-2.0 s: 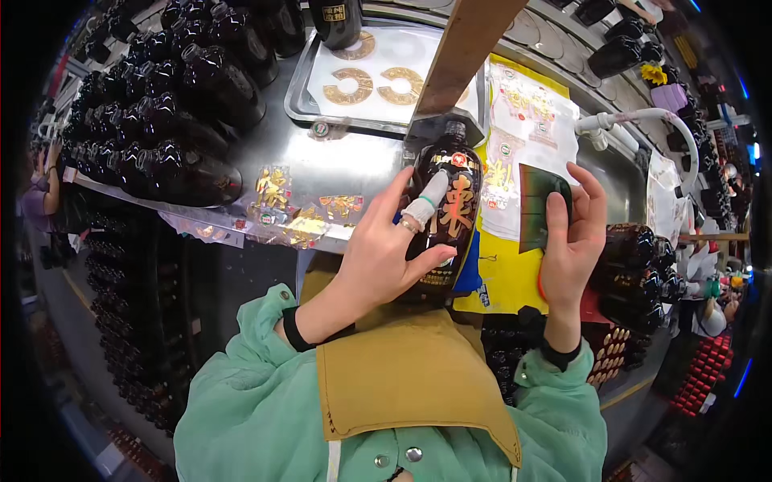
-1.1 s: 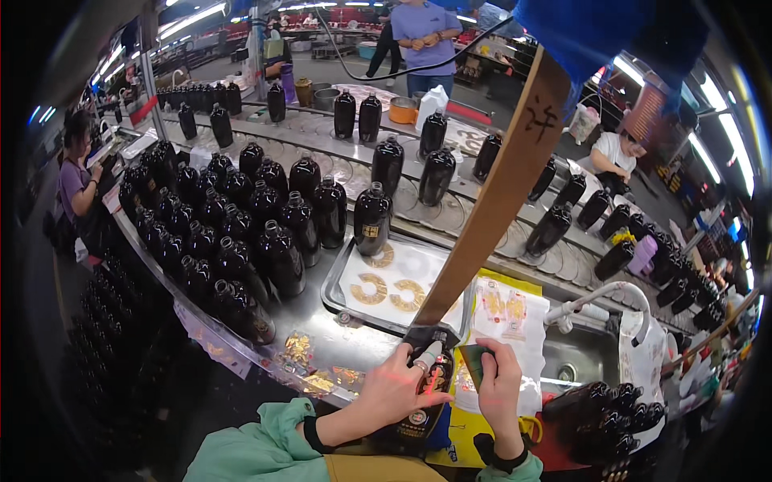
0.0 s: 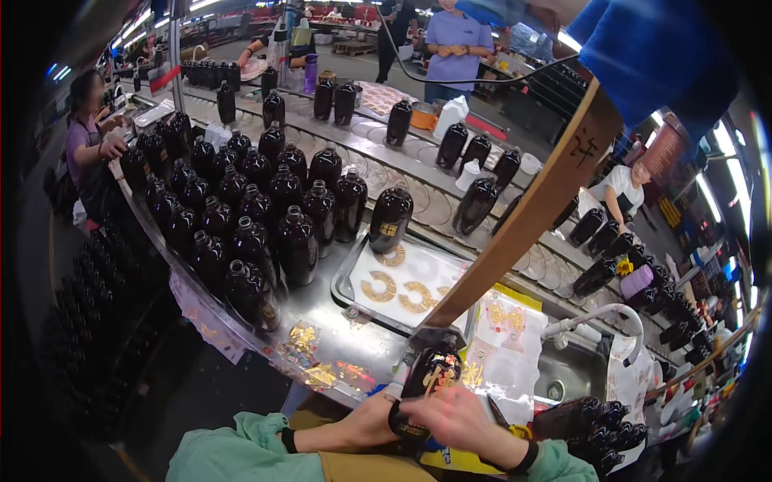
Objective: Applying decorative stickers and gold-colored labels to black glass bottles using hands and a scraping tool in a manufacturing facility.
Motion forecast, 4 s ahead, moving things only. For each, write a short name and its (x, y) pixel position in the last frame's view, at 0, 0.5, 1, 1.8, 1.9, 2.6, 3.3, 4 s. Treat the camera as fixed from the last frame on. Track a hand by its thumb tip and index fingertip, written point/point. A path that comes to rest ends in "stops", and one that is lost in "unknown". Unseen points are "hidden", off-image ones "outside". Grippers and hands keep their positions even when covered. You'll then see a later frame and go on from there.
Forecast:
dark green scraper card: hidden hidden (417, 419) (460, 355) (465, 350) (473, 366) (494, 402) (492, 389)
left hand: (419, 427)/(421, 382) (417, 435)/(404, 370) (418, 426)/(413, 368) (404, 432)/(402, 370) (404, 433)/(402, 370) (398, 439)/(397, 369) (422, 422)/(446, 377) (400, 458)/(433, 416)
right hand: (431, 403)/(418, 401) (445, 361)/(441, 345) (427, 419)/(415, 412) (457, 367)/(467, 354) (467, 351)/(479, 338) (472, 359)/(489, 354) (502, 396)/(514, 390) (504, 387)/(509, 374)

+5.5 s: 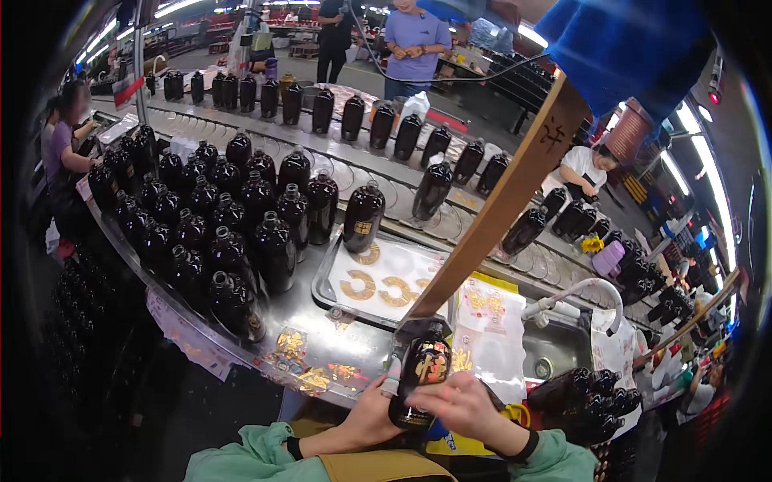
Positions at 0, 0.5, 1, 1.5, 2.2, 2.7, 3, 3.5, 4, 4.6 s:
dark green scraper card: hidden (423, 356) (474, 342) (474, 331) (474, 314) (435, 327) (447, 334) (456, 340) (461, 325) hidden
left hand: (420, 417)/(420, 383) (426, 420)/(404, 357) (411, 343)/(385, 279) (446, 340)/(434, 296) (439, 353)/(423, 310) (437, 392)/(406, 340) (439, 393)/(408, 347) (437, 393)/(417, 355) (439, 378)/(415, 351) (370, 355)/(386, 336)
right hand: (435, 407)/(413, 400) (435, 362)/(430, 347) (481, 335)/(489, 315) (478, 327)/(474, 313) (482, 312)/(483, 293) (434, 330)/(432, 317) (439, 337)/(439, 325) (453, 334)/(454, 325) (467, 322)/(463, 303) (433, 341)/(431, 332)

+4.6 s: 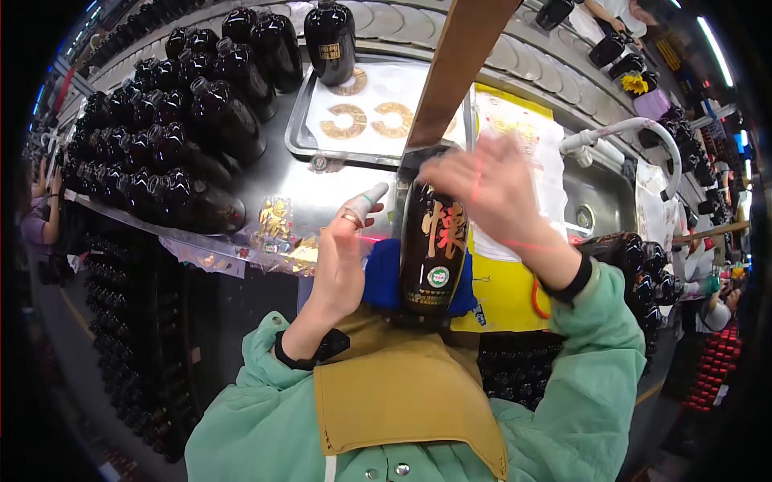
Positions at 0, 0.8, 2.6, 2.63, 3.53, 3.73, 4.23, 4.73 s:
black glass bottle with gold character label: (435, 241) (435, 241) (444, 231) (444, 231) (442, 218) (445, 215) (441, 226) (433, 240)
dark green scraper card: hidden hidden (505, 212) (507, 213) (509, 214) (506, 216) (490, 185) (494, 195)
left hand: (344, 226)/(381, 188) (319, 236)/(387, 191) (441, 311)/(431, 227) (441, 313)/(432, 228) (455, 314)/(470, 234) (465, 303)/(454, 214) (468, 276)/(413, 236) (411, 234)/(389, 221)
right hand: (445, 189)/(440, 175) (424, 318)/(399, 309) (507, 205)/(515, 192) (508, 205)/(517, 193) (516, 207)/(523, 193) (512, 210)/(518, 196) (498, 180)/(498, 153) (440, 241)/(413, 233)

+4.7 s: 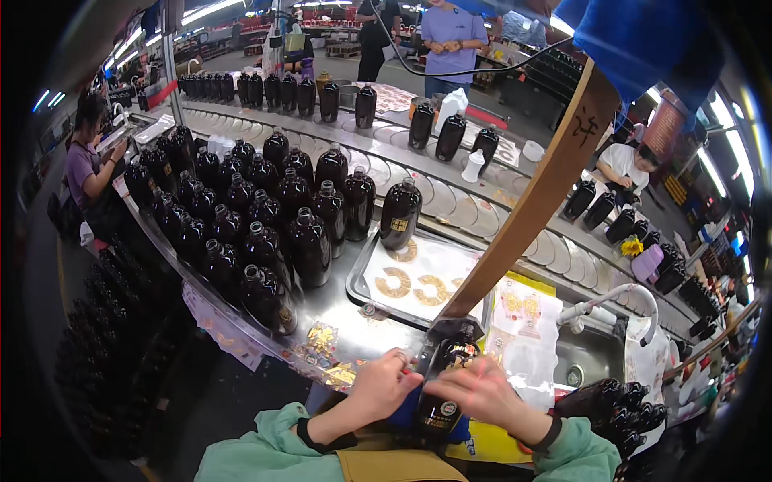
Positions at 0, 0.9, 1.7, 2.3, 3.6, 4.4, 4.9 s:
dark green scraper card: (497, 358) (500, 372) (478, 333) (514, 347) hidden (486, 360) (480, 353)
left hand: (431, 380)/(412, 368) (423, 360)/(430, 351) (450, 391)/(439, 357) (453, 413)/(446, 366) (422, 388)/(421, 356) (431, 411)/(424, 361) (437, 445)/(445, 398)
right hand: (451, 387)/(434, 378) (490, 375)/(506, 356) (492, 340)/(491, 325) (518, 349)/(523, 330) (471, 353)/(458, 343) (477, 364)/(490, 344) (491, 353)/(496, 338)

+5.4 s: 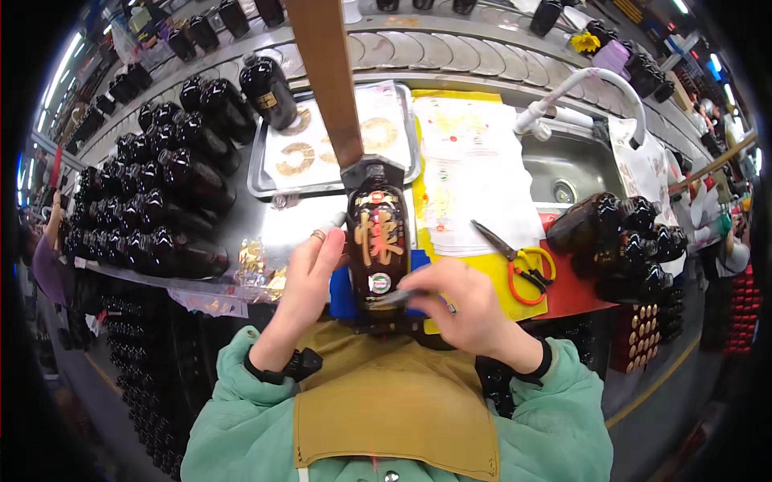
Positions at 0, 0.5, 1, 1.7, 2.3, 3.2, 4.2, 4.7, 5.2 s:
black glass bottle with gold character label: (379, 247) (417, 287) (502, 98) (506, 80) (501, 76) stops
dark green scraper card: (396, 299) (494, 221) (553, 67) hidden hidden hidden hidden hidden (487, 213)
black glass bottle with small gold emblem: (268, 92) (268, 92) (268, 92) (268, 81) (265, 185) (380, 243) (378, 242) (384, 245) (375, 242)
clear decal with gold character: (473, 124) (473, 124) (473, 124) (473, 124) (473, 124) (473, 124) (513, 164) (430, 193) (399, 237)
left hand: (337, 230)/(352, 224) (436, 321)/(423, 247) (356, 171)/(305, 108) (297, 79)/(246, 89) (212, 173)/(263, 142) (353, 229)/(355, 223) (390, 259)/(355, 209) (382, 300)/(358, 226) (377, 259)/(360, 211)
right hand: (415, 297)/(407, 286) (453, 222)/(462, 208) (527, 58)/(535, 60) (512, 47)/(524, 47) (395, 222)/(390, 165) (425, 259)/(422, 224) (523, 140)/(537, 146) (471, 176)/(478, 166) (445, 209)/(439, 186)

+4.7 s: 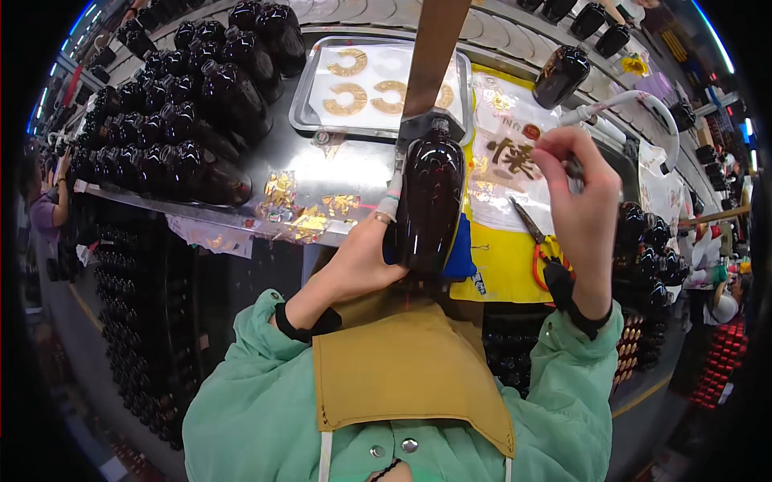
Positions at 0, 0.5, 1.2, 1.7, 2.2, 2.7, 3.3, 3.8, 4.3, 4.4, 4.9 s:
dark green scraper card: hidden (549, 190) (590, 216) (588, 218) (587, 224) (590, 229) (588, 231) (582, 229) (504, 151) (481, 157) (479, 156)
clear decal with gold character: (511, 157) (478, 190) (523, 194) (523, 192) (525, 197) (534, 201) (522, 207) (488, 229) (430, 196) stops
left hand: (413, 260)/(403, 181) (425, 215)/(407, 166) (421, 224)/(419, 175) (429, 210)/(420, 172) (427, 212)/(421, 173) (432, 211)/(425, 175) (398, 276)/(373, 198) (351, 209)/(335, 161) (441, 229)/(412, 174) (441, 240)/(410, 179) (442, 245)/(410, 178)
right hand: (538, 153)/(546, 146) (510, 178)/(509, 155) (550, 196)/(562, 173) (548, 195)/(561, 174) (548, 202)/(560, 180) (555, 205)/(569, 187) (549, 207)/(562, 185) (533, 210)/(539, 171) (476, 138)/(474, 128) (443, 152)/(453, 141) (435, 149)/(446, 144)

